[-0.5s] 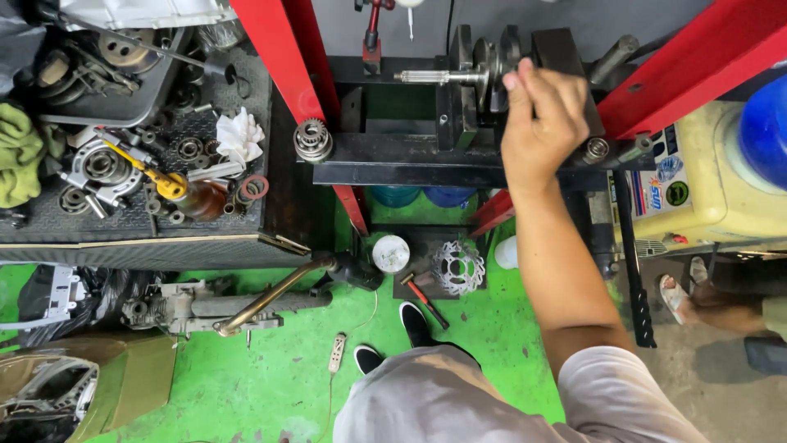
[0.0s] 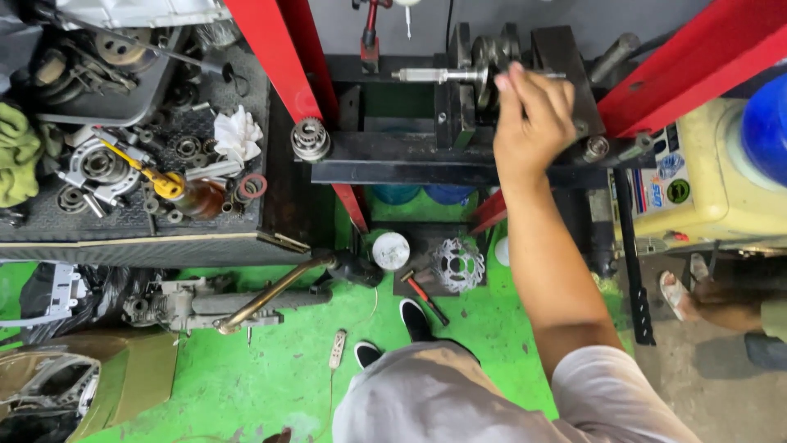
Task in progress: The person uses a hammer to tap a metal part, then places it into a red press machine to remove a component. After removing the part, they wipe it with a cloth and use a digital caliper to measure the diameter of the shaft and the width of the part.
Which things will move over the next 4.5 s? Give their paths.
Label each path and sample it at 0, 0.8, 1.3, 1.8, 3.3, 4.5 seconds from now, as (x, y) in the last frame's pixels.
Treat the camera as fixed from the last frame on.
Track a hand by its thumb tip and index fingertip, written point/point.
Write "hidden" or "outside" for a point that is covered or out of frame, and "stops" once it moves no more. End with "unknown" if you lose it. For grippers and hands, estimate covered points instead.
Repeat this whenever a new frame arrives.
steel crankshaft with connecting rod: (493, 75) (493, 66) (495, 56) (492, 63) stops
right hand: (501, 76)/(511, 69) (486, 85)/(494, 79) (506, 67)/(513, 61) (497, 53)/(505, 47) (504, 37)/(513, 30) (511, 57)/(517, 50)

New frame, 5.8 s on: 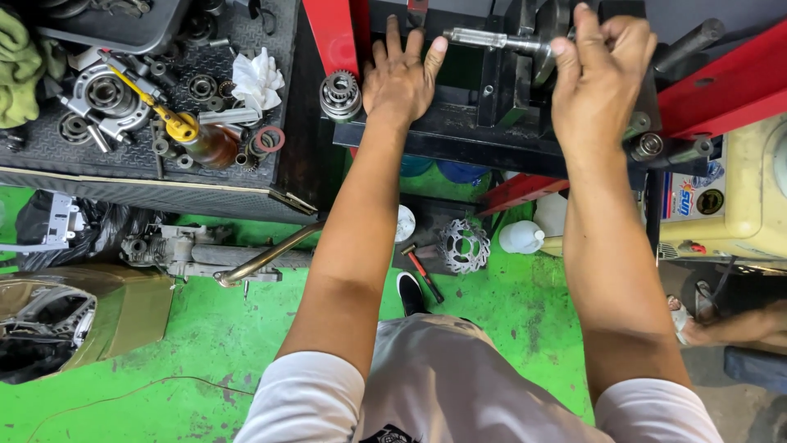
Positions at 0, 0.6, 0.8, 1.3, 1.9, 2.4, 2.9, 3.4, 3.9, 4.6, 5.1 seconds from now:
steel crankshaft with connecting rod: (556, 47) (559, 47) (558, 47) (560, 45) (560, 45) (559, 46) (559, 46) (552, 53) (466, 268) (348, 345) (374, 298)
left hand: (440, 45)/(422, 35) (441, 44)/(422, 33) (441, 43)/(422, 33) (441, 44)/(422, 35) (441, 42)/(422, 35) (440, 43)/(422, 34) (440, 43)/(422, 35) (438, 48)/(417, 39) (397, 259)/(466, 228) (330, 339)/(346, 336) (363, 293)/(372, 291)
right hand: (558, 34)/(581, 5) (590, 19)/outside (556, 42)/(577, 13) (589, 25)/(607, 1) (572, 47)/(599, 13) (580, 45)/(612, 12) (581, 49)/(602, 12) (644, 13)/(600, 65) (658, 303)/(585, 325) (424, 350)/(421, 362) (417, 283)/(425, 274)

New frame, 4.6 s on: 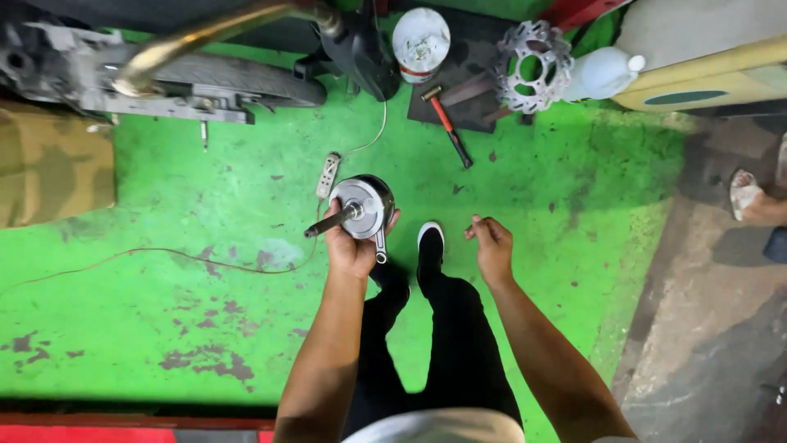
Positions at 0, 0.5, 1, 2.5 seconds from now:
steel crankshaft with connecting rod: (363, 207) (387, 156) (413, 119) (405, 125)
brass hammer with red and black handle: (448, 126) (446, 127) (453, 140) (447, 132)
left hand: (333, 197)/(358, 194) (372, 148)/(383, 147) (403, 113)/(411, 111) (390, 119)/(404, 118)
right hand: (476, 218)/(470, 235) (440, 143)/(450, 131) (455, 144)/(449, 149) (444, 131)/(448, 138)

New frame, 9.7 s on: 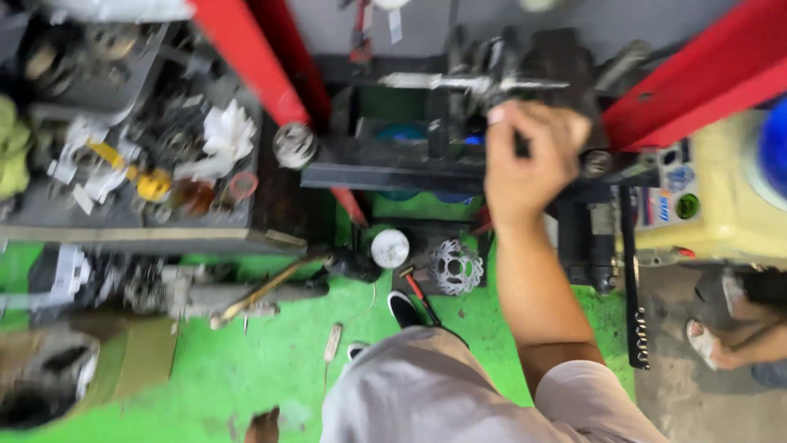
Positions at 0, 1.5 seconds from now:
steel crankshaft with connecting rod: (488, 82) (419, 199)
left hand: (281, 407)/(283, 401) (285, 392)/(270, 365)
right hand: (505, 104)/(503, 110) (491, 211)/(466, 227)

